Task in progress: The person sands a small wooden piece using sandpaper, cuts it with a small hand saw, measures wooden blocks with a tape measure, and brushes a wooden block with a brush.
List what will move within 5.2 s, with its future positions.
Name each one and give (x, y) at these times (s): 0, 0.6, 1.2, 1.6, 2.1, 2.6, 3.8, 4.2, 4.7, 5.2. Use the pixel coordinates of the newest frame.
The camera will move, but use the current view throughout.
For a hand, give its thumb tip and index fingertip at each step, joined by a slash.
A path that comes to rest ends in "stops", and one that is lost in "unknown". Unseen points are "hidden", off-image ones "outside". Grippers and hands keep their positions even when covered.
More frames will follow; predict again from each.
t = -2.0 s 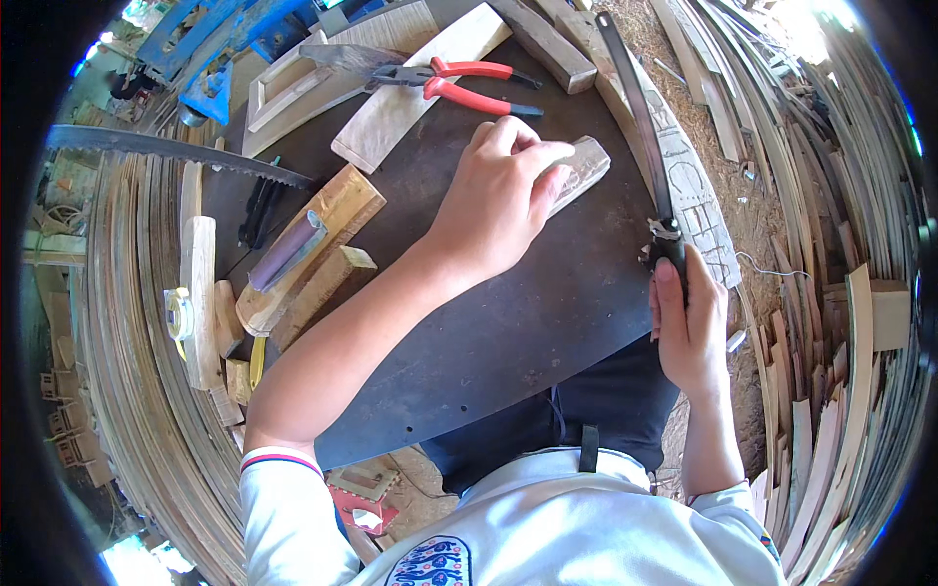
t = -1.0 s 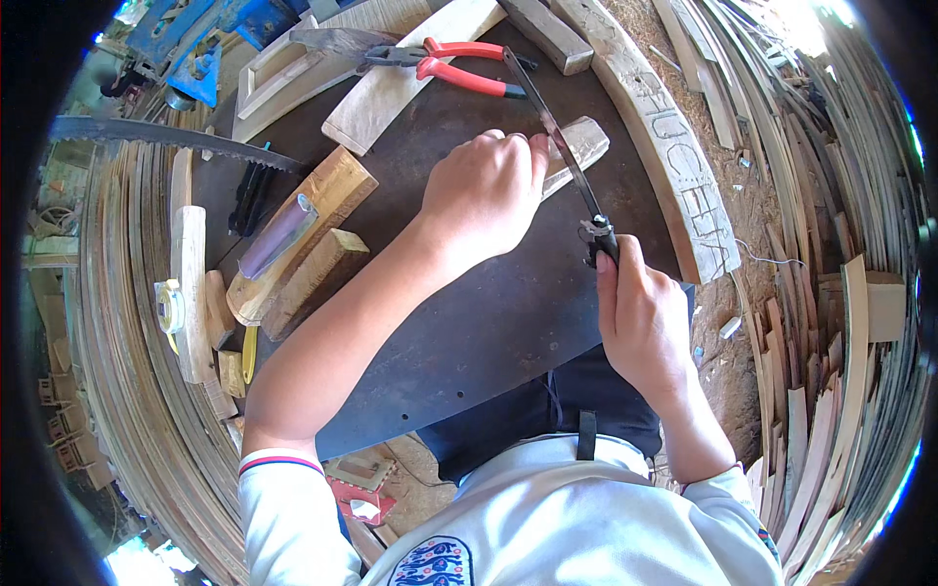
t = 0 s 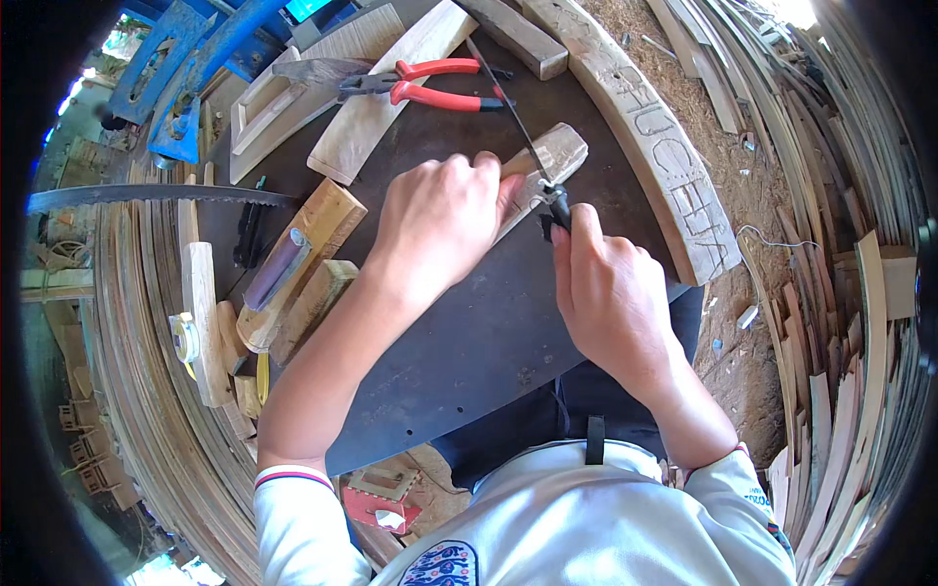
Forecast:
small hand saw with black handle: (544, 176) (602, 198) (611, 206) (589, 195) (555, 167) (682, 207) (727, 228) (727, 239) (708, 243) (709, 235)
small thin wooden piece: (514, 214) (561, 161) (582, 172) (551, 183) (517, 177) (647, 173) (701, 202) (690, 201) (688, 206) (688, 195)
left hand: (513, 179)/(477, 186) (549, 171)/(536, 201) (563, 171)/(537, 198) (543, 170)/(520, 183) (519, 183)/(484, 160) (641, 191)/(612, 181) (709, 211)/(701, 191) (702, 210)/(697, 191) (691, 214)/(683, 199) (689, 203)/(665, 192)
right hand: (559, 237)/(582, 250) (607, 271)/(621, 262) (609, 274)/(625, 272) (599, 257)/(611, 258) (567, 224)/(589, 231) (683, 264)/(697, 269) (722, 273)/(730, 289) (724, 291)/(734, 307) (708, 291)/(718, 306) (708, 297)/(721, 311)

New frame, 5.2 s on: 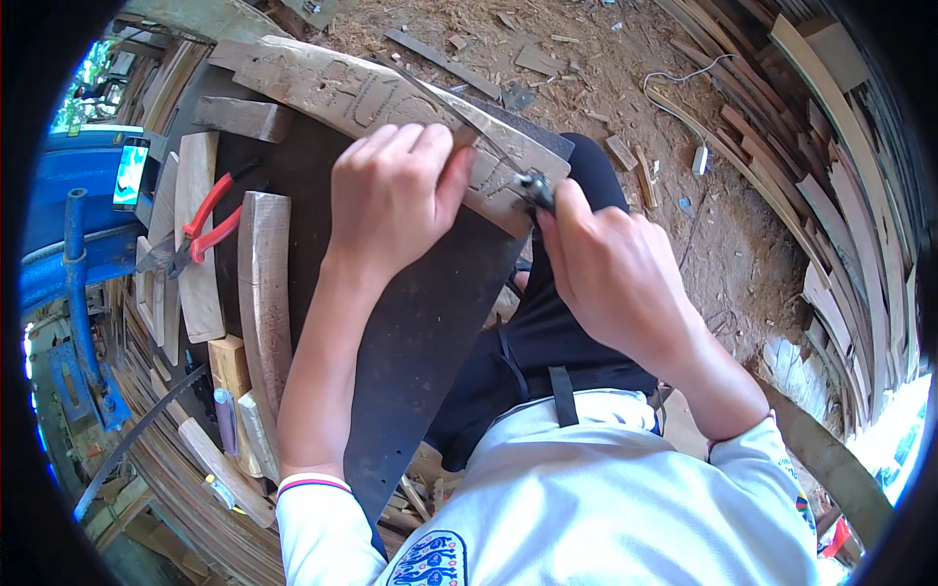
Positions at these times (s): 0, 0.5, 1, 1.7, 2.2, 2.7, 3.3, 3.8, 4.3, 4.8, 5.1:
small hand saw with black handle: (513, 164) (577, 206) (587, 206) (530, 166) (529, 171) (563, 185) (534, 177) (551, 192) (534, 175) (508, 161) (505, 161)
small thin wooden piece: (460, 141) (470, 135) (471, 132) (459, 131) (458, 130) (457, 133) (460, 132) (503, 160) (484, 146) (478, 117) (476, 109)
left hand: (466, 149)/(432, 159) (473, 150)/(442, 159) (475, 149)/(445, 159) (464, 146)/(432, 160) (467, 146)/(439, 154) (467, 150)/(438, 160) (469, 146)/(431, 160) (500, 169)/(469, 173) (453, 122)/(443, 121) (415, 70)/(376, 35) (426, 70)/(403, 58)
right hand: (553, 234)/(582, 236) (590, 259)/(604, 251) (605, 252)/(619, 249) (578, 230)/(597, 225) (582, 231)/(592, 221) (593, 235)/(613, 231) (577, 223)/(597, 218) (582, 248)/(607, 248) (558, 230)/(577, 232) (537, 233)/(558, 237) (536, 225)/(550, 225)

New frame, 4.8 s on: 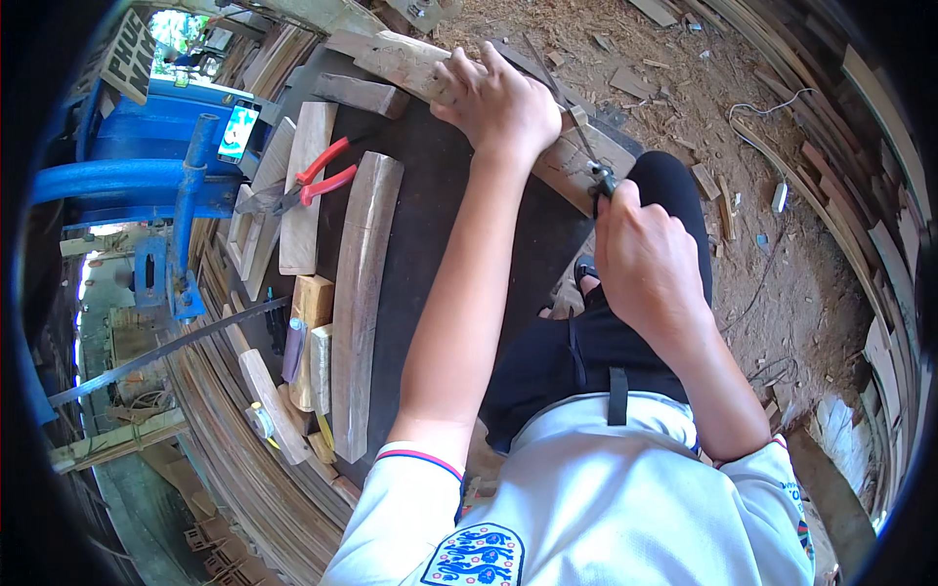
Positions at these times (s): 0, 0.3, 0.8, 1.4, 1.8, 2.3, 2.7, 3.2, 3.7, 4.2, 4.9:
small hand saw with black handle: (589, 152) (587, 153) (587, 135) (607, 162) (618, 165) (633, 187) (624, 146) (613, 144) (622, 144) (621, 154) (640, 175)
small thin wooden piece: (569, 119) (568, 112) (557, 95) (557, 85) (555, 84) (556, 87) hidden hidden hidden hidden hidden
left hand: (516, 73)/(483, 39) (526, 73)/(506, 62) (520, 56)/(504, 61) (518, 49)/(489, 58) (516, 52)/(493, 60) (520, 53)/(496, 63) (503, 54)/(470, 57) (504, 55)/(468, 54) (503, 51)/(475, 51) (497, 54)/(471, 60) (515, 56)/(485, 61)
right hand: (609, 217)/(628, 224) (609, 211)/(622, 214) (614, 190)/(620, 191) (623, 216)/(630, 213) (639, 218)/(645, 216) (648, 230)/(661, 222) (646, 216)/(659, 212) (649, 212)/(656, 205) (647, 199)/(655, 198) (643, 202)/(656, 202) (650, 212)/(664, 205)

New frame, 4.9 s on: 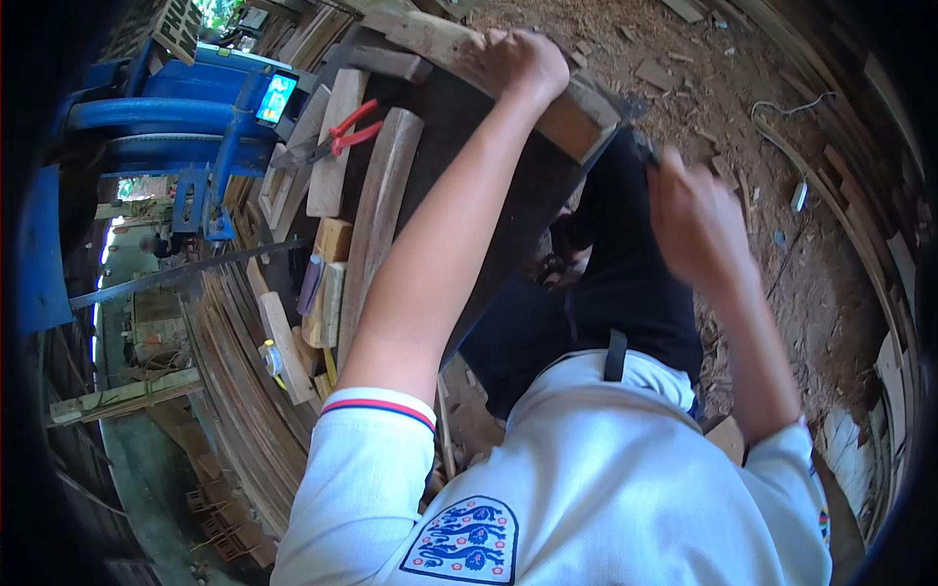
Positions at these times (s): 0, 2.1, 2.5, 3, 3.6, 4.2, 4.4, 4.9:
small hand saw with black handle: (635, 132) (613, 113) (634, 145) (636, 133) (634, 131) (630, 103) (633, 129) (622, 116)
left hand: (529, 33)/(505, 38) (530, 34)/(508, 40) (534, 34)/(512, 36) (555, 45)/(528, 39) (549, 44)/(531, 49) (553, 41)/(533, 38) (550, 44)/(527, 39) (540, 38)/(521, 40)
right hand: (643, 165)/(659, 161) (645, 180)/(658, 178) (650, 179)/(663, 181) (644, 164)/(662, 169) (640, 160)/(659, 168) (647, 147)/(667, 159) (642, 174)/(663, 185) (646, 165)/(661, 167)

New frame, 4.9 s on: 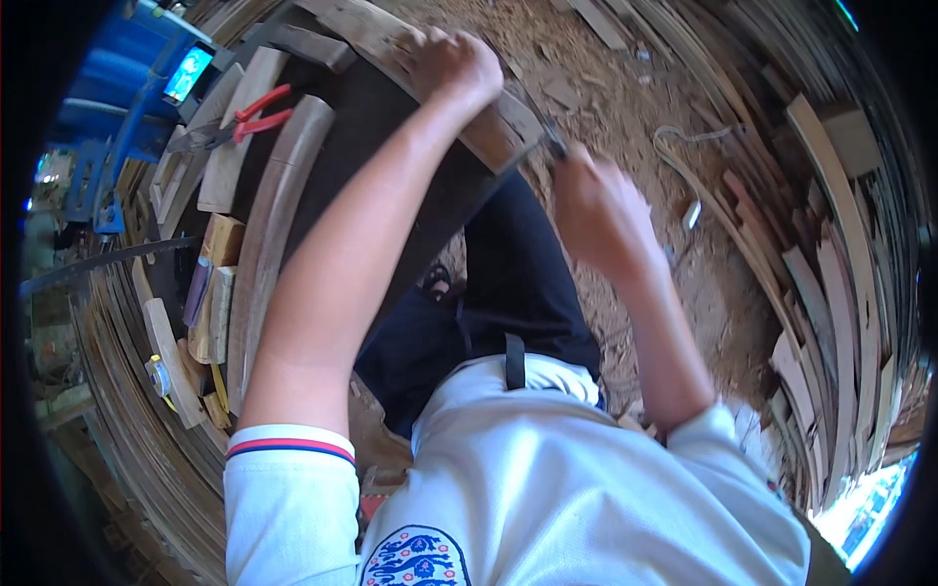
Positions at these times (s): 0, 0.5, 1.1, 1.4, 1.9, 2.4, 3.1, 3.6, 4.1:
small hand saw with black handle: (547, 130) (527, 118) (556, 154) (537, 107) (554, 142) (531, 102) (542, 104) (550, 50) (490, 41)
small thin wooden piece: hidden hidden hidden hidden hidden hidden hidden (491, 114) (429, 116)
left hand: (477, 42)/(454, 42) (473, 43)/(451, 46) (466, 40)/(440, 43) (481, 46)/(461, 54) (478, 35)/(449, 30) (479, 43)/(461, 54) (475, 59)/(467, 65) (456, 67)/(452, 83) (413, 114)/(418, 137)
right hand: (563, 180)/(577, 183) (547, 164)/(559, 164) (557, 175)/(567, 173) (560, 166)/(569, 170) (558, 169)/(566, 172) (545, 147)/(561, 163) (541, 143)/(558, 164) (507, 105)/(525, 113) (435, 102)/(459, 117)

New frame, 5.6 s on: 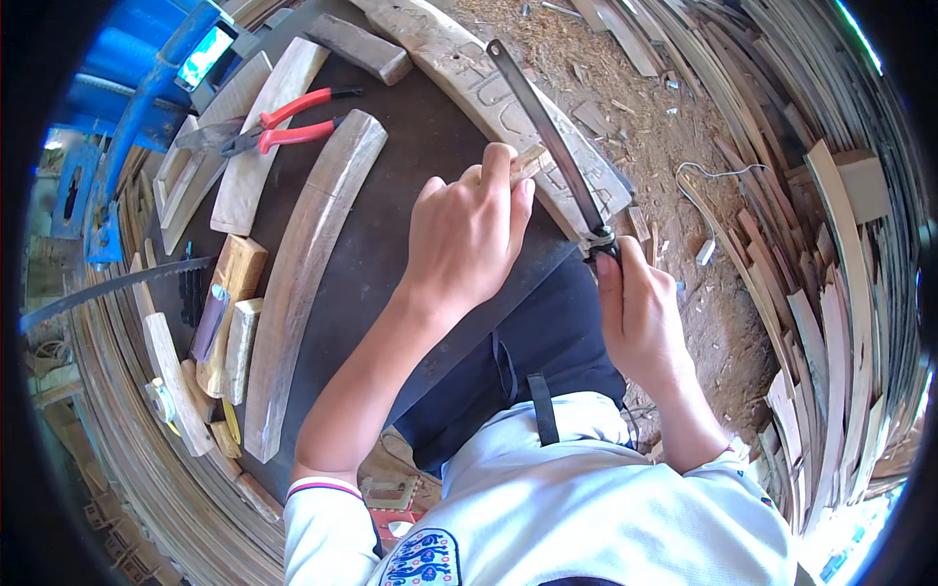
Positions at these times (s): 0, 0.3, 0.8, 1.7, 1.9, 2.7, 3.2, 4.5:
small hand saw with black handle: (589, 209) (577, 211) (578, 212) (577, 211) (577, 213) (585, 237) (578, 202) (600, 244)
left hand: (531, 180)/(506, 169) (533, 178)/(513, 162) (522, 176)/(503, 180) (523, 172)/(502, 182) (523, 172)/(503, 181) (520, 164)/(498, 173) (531, 167)/(503, 176) (522, 158)/(498, 171)
right hand: (600, 261)/(612, 267) (589, 262)/(603, 265) (588, 261)/(604, 266) (586, 264)/(602, 265) (586, 264)/(602, 266) (595, 280)/(612, 286) (593, 257)/(607, 265) (604, 285)/(618, 294)

